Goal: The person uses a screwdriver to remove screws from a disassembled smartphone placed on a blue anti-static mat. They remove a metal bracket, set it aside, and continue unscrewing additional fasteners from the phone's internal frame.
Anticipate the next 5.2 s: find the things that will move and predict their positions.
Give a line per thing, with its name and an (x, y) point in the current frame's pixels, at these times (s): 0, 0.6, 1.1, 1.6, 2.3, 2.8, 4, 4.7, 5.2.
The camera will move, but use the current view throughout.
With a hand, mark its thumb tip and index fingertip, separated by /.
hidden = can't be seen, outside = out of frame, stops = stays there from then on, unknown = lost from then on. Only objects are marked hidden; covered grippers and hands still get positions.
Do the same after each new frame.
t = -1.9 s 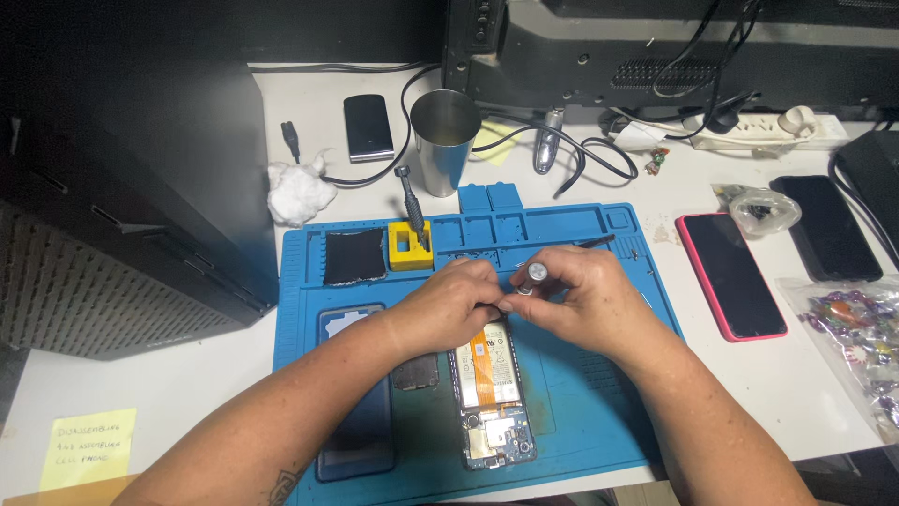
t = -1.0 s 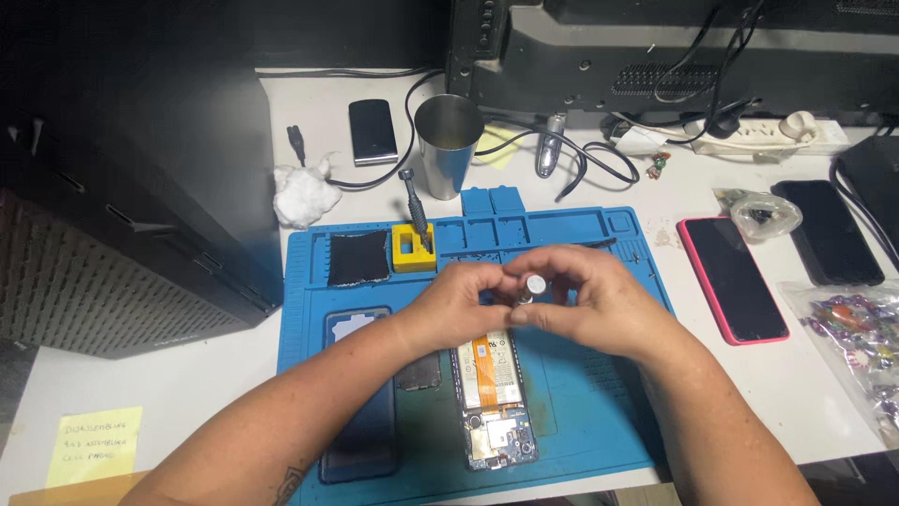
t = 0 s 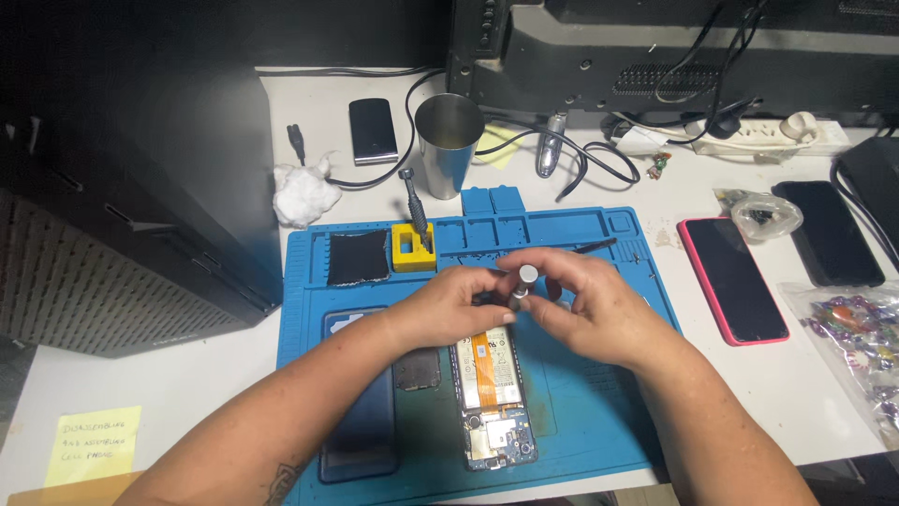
silver precision screwdriver: (524, 284) (524, 285) (527, 278) (540, 264) (513, 284) (507, 287) (513, 288) (508, 289) (494, 284)
left hand: (510, 317)/(516, 310) (505, 314)/(514, 311) (504, 310)/(506, 308) (512, 304)/(509, 303) (487, 300)/(490, 306) (481, 302)/(485, 307) (506, 325)/(498, 301) (509, 324)/(501, 294) (499, 323)/(494, 293)
right hand: (524, 300)/(502, 269) (529, 313)/(499, 261) (537, 304)/(512, 260) (538, 290)/(523, 246) (501, 305)/(493, 269) (501, 305)/(493, 273) (486, 309)/(505, 287) (476, 314)/(485, 277) (475, 318)/(484, 236)

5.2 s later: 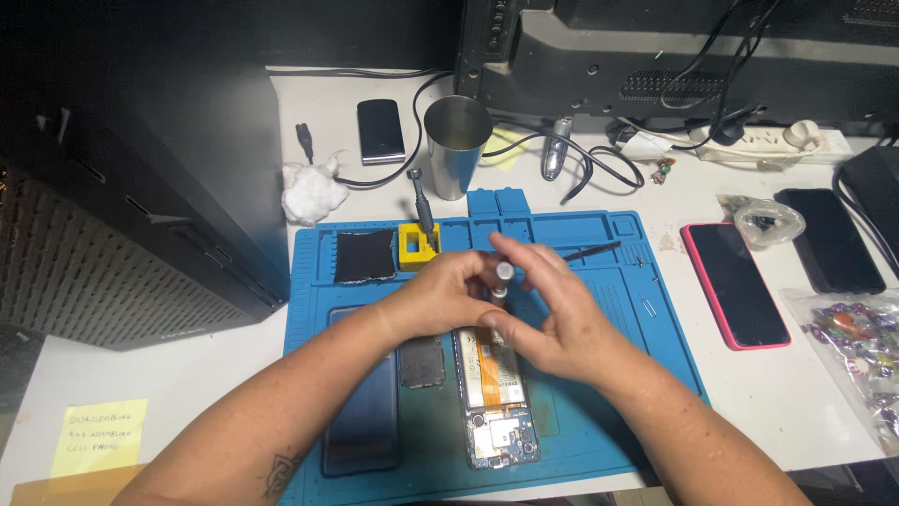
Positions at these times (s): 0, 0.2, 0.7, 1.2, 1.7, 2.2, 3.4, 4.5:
silver precision screwdriver: (501, 284) (508, 287) (522, 289) (542, 279) (536, 271) (566, 250) (527, 256) (502, 306)
left hand: (504, 323)/(500, 294) (516, 328)/(514, 292) (516, 325)/(511, 302) (485, 313)/(488, 312) (488, 312)/(483, 315) (498, 289)/(502, 293) (457, 318)/(457, 302) (466, 318)/(466, 303)
right hand: (482, 318)/(493, 236) (485, 312)/(491, 254) (488, 311)/(489, 261) (516, 280)/(518, 235) (509, 284)/(508, 233) (546, 255)/(550, 211) (519, 267)/(522, 280) (500, 319)/(488, 300)

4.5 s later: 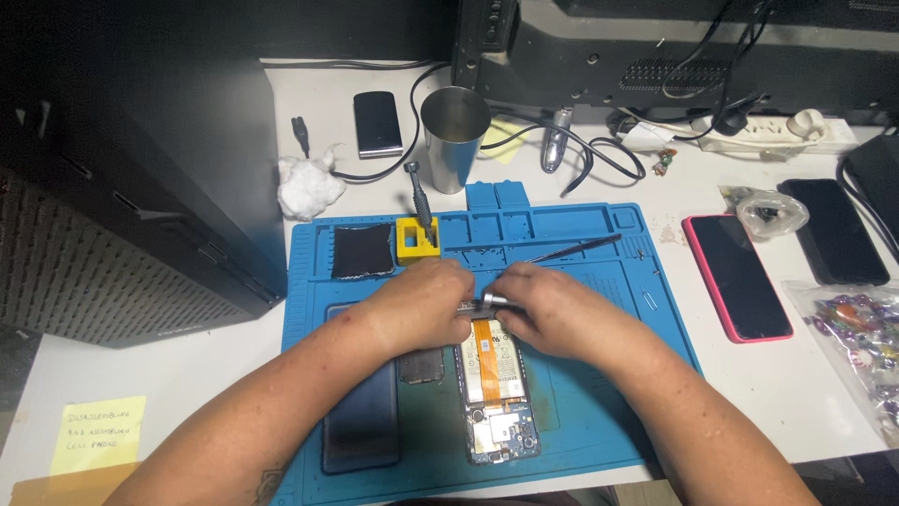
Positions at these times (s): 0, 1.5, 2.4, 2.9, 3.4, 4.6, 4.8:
silver precision screwdriver: (503, 301) (500, 318) (508, 314) (498, 320) (505, 320) (499, 317) (486, 314)
left hand: (466, 314)/(466, 298) (472, 308)/(486, 298) (468, 307)/(482, 297) (455, 308)/(469, 293) (451, 316)/(450, 301) (444, 314)/(441, 310) (439, 317)/(440, 314)
right hand: (500, 314)/(489, 295) (501, 323)/(500, 302) (505, 317)/(504, 305) (500, 315)/(503, 305) (500, 318)/(501, 303) (480, 317)/(473, 299) (476, 315)/(471, 298)

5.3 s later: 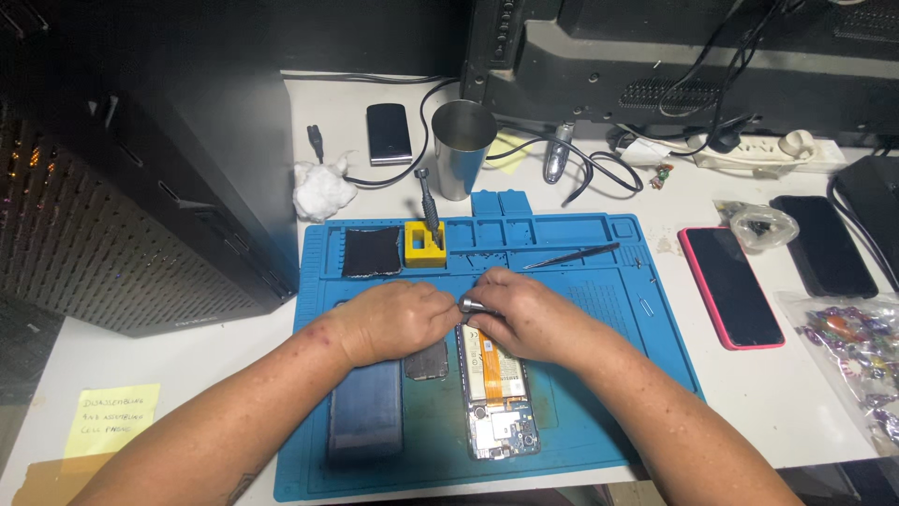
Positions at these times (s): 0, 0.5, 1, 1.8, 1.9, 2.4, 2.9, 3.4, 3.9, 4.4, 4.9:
silver precision screwdriver: (475, 305) (472, 301) (546, 263) (563, 279) stops
opened smartphone with orange ribbon cable: (494, 378) (497, 379) (498, 380) (498, 379) (498, 380) (499, 382) (505, 385) (521, 389) (544, 373) stops
small thin pry pick: hidden hidden (562, 312) (560, 311) (559, 312) (568, 323) (528, 343) (527, 335) (518, 325) (508, 313) (496, 298)
left hand: (447, 321)/(443, 318) (448, 315)/(447, 315) (421, 384)/(427, 326) (456, 376)/(454, 308) (459, 373)/(454, 307) (456, 374)/(454, 308) (464, 364)/(462, 308) (491, 370)/(470, 314) (500, 344)/(498, 317) (497, 341)/(497, 318) (500, 345)/(490, 319)
right hand: (469, 315)/(465, 302) (467, 323)/(468, 300) (546, 273)/(535, 263) (573, 333)/(564, 306) (569, 331)/(562, 306) (577, 327)/(571, 317) (538, 345)/(542, 341) (534, 342)/(539, 338) (519, 342)/(519, 332) (514, 317)/(514, 310) (501, 301)/(492, 300)

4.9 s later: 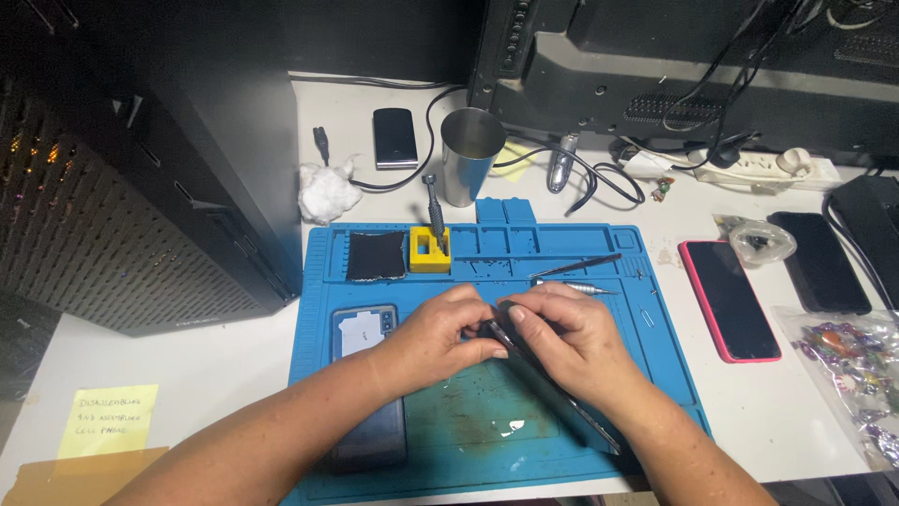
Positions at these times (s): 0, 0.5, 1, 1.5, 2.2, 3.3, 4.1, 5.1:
opened smartphone with orange ribbon cable: (552, 385) (551, 392) (551, 395) (554, 400) (550, 396) (551, 399) (518, 398) (510, 343)
left hand: (505, 352)/(494, 327) (504, 348)/(496, 324) (505, 351)/(499, 332) (498, 347)/(504, 301) (502, 342)/(486, 327) (508, 341)/(487, 321) (508, 346)/(499, 303) (492, 372)/(515, 314)
right hand: (508, 309)/(499, 308) (509, 323)/(501, 312) (510, 332)/(504, 313) (508, 337)/(508, 323) (506, 330)/(500, 315) (501, 322)/(504, 329) (517, 314)/(512, 320) (561, 295)/(549, 296)

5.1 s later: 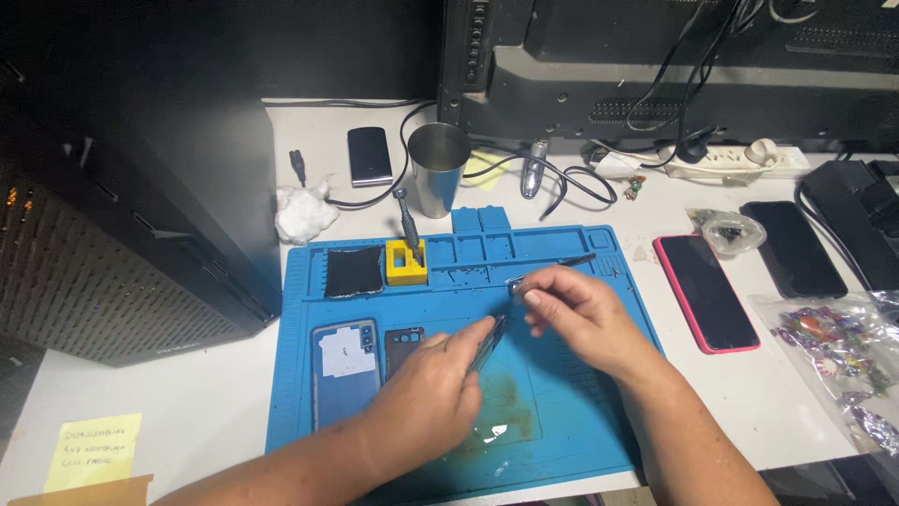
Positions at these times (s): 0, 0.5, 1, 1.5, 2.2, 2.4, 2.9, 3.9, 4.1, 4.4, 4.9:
opened smartphone with orange ribbon cable: (485, 349) (486, 348) (501, 335) (504, 334) (490, 326) (484, 337) (440, 379) (452, 391) (457, 394) (459, 404) (460, 407)
small dark phone bracket: hidden hidden hidden hidden (518, 368) (518, 368) (518, 368) (523, 344) (528, 321) (531, 317) (519, 310)
small thin pry pick: hidden (511, 314) (515, 321) (522, 325) (530, 331) (532, 332) (537, 336) hidden hidden hidden hidden
left hand: (469, 379)/(490, 320) (473, 382)/(497, 329) (476, 385)/(506, 333) (481, 409)/(507, 339) (474, 386)/(502, 321) (465, 381)/(489, 313) (435, 354)/(444, 294) (432, 338)/(433, 320) (438, 342)/(435, 321) (437, 353)/(433, 325) (411, 324)/(420, 296)
right hand: (531, 298)/(521, 300) (520, 307)/(507, 312) (523, 310)/(513, 320) (527, 311)/(518, 322) (517, 314)/(494, 316) (524, 305)/(503, 301) (534, 324)/(539, 336) (532, 363)/(540, 343) (547, 342)/(550, 334) (543, 337)/(525, 329) (518, 334)/(503, 307)

